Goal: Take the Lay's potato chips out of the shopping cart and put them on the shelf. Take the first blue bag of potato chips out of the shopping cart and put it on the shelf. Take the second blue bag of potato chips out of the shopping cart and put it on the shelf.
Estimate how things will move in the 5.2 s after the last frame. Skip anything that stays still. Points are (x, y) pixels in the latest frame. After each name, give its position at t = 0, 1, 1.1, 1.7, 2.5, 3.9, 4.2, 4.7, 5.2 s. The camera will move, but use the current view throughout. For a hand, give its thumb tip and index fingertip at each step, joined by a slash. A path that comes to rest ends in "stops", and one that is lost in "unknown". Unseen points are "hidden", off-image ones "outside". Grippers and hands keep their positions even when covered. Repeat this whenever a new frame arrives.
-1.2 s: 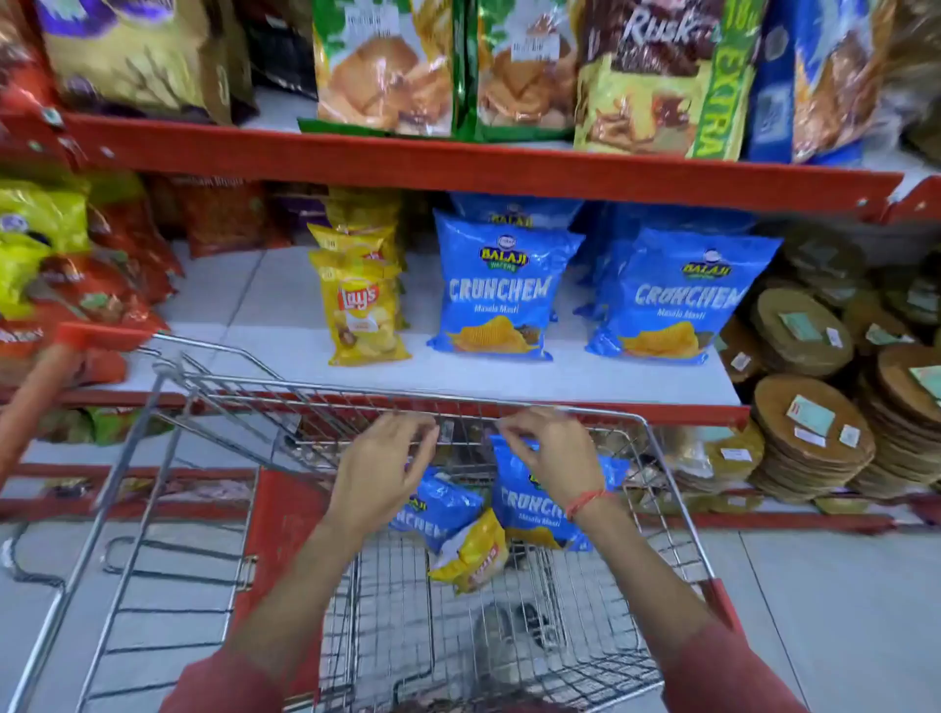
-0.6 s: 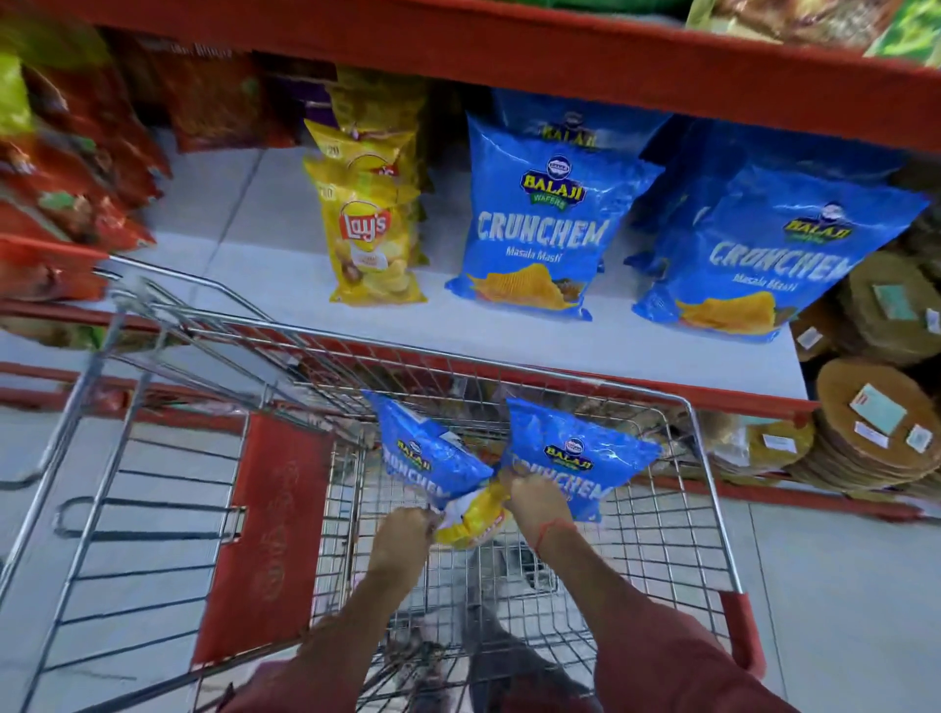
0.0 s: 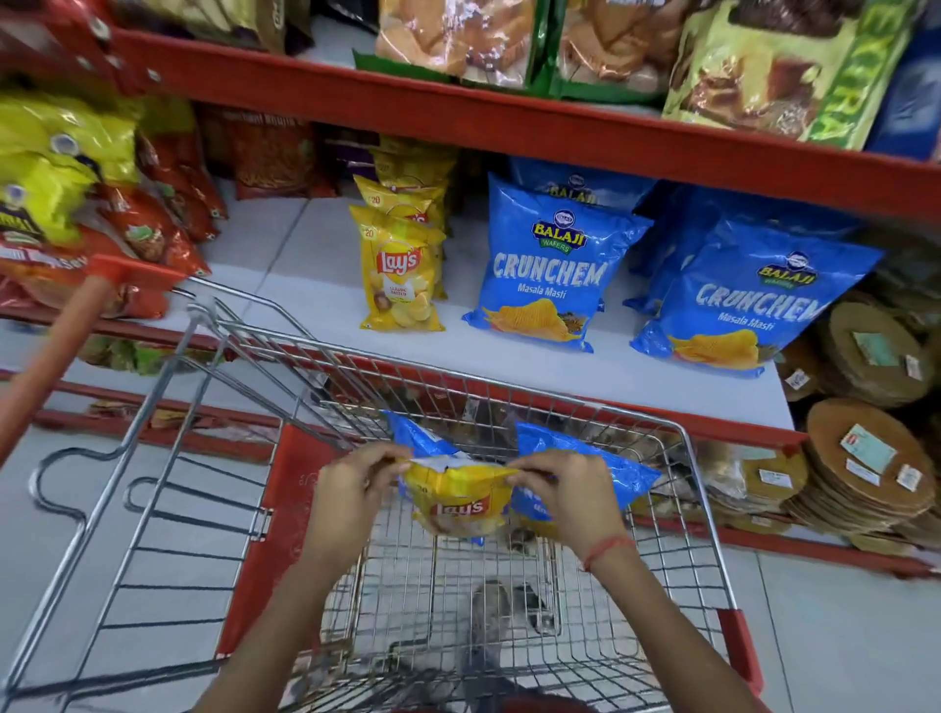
yellow Lay's chips bag: (459, 497) (419, 307) (419, 313) (410, 307) stops
blue Balaji Crunchem chips bag: (422, 445) (422, 445) (422, 445) (422, 445) (426, 495) (593, 327) (585, 325) stops
left hand: (404, 466)/(410, 458) (368, 257)/(371, 254) (367, 262)/(370, 258) (394, 383)/(394, 364) (368, 453)/(375, 450) (529, 272)/(518, 260) (517, 371)/(506, 356) (516, 437)/(517, 438) (511, 446)/(533, 440)
right hand: (511, 477)/(507, 469) (467, 267)/(465, 261) (465, 270)/(463, 263) (466, 386)/(467, 382) (488, 484)/(489, 482) (687, 284)/(696, 265) (667, 386)/(675, 379) (633, 477)/(644, 477) (671, 459)/(669, 448)

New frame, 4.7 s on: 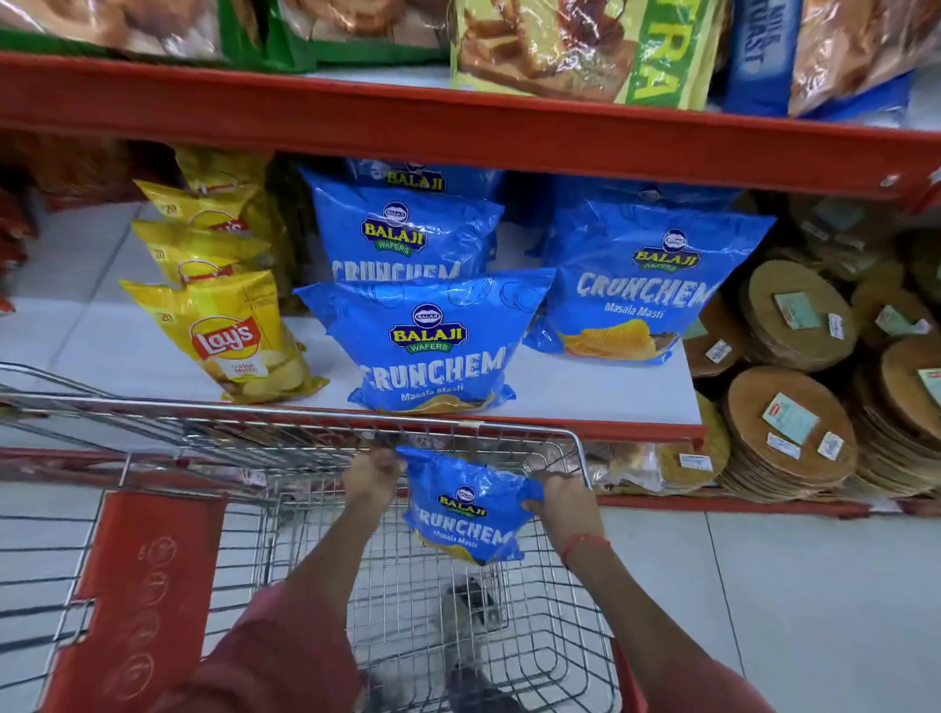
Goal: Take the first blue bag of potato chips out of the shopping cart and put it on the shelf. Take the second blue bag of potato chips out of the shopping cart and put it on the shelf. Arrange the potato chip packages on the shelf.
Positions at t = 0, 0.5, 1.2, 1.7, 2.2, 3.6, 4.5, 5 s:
blue Balaji Crunchem chips bag: (428, 345) (428, 345) (428, 345) (428, 345) (428, 345) (428, 345) (377, 347) (374, 346)
blue Balaji Crunchem chips bag: (465, 507) (466, 510) (602, 393) (660, 358) (653, 356) (653, 356) (653, 356) (646, 361)
left hand: (397, 464)/(400, 464) (372, 488)/(389, 483) (472, 327)/(458, 347) (579, 302)/(563, 317) (520, 311)/(509, 301) (159, 266)/(161, 245) (275, 247)/(282, 245) (566, 285)/(562, 257)
right hand: (525, 497)/(540, 493) (546, 488)/(546, 473) (755, 289)/(757, 294) (774, 276)/(775, 274) (655, 252)/(655, 250) (243, 263)/(261, 241) (459, 274)/(457, 256) (684, 297)/(696, 263)

